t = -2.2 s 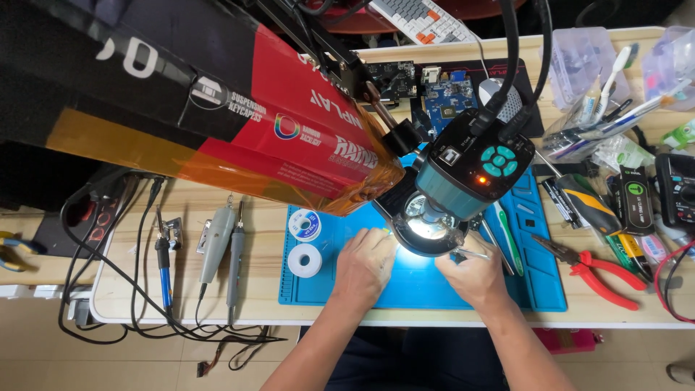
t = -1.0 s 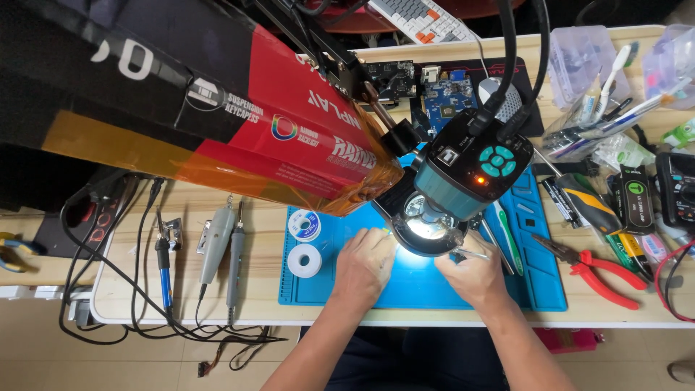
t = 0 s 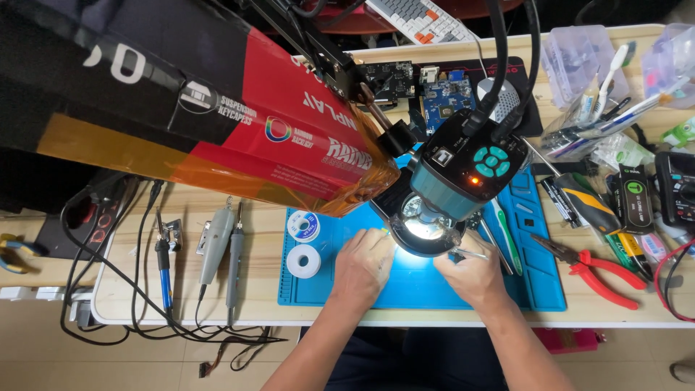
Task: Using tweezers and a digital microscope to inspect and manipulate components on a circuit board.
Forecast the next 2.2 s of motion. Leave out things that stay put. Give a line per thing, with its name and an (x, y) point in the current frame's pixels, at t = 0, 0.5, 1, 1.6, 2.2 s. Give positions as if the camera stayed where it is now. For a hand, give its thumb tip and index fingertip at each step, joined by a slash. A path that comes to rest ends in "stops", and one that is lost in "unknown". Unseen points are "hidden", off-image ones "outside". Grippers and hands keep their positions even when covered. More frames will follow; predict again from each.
right hand: (448, 243)/(449, 255) (449, 242)/(449, 255) (447, 242)/(448, 254) (447, 242)/(441, 248) (433, 222)/(433, 224)

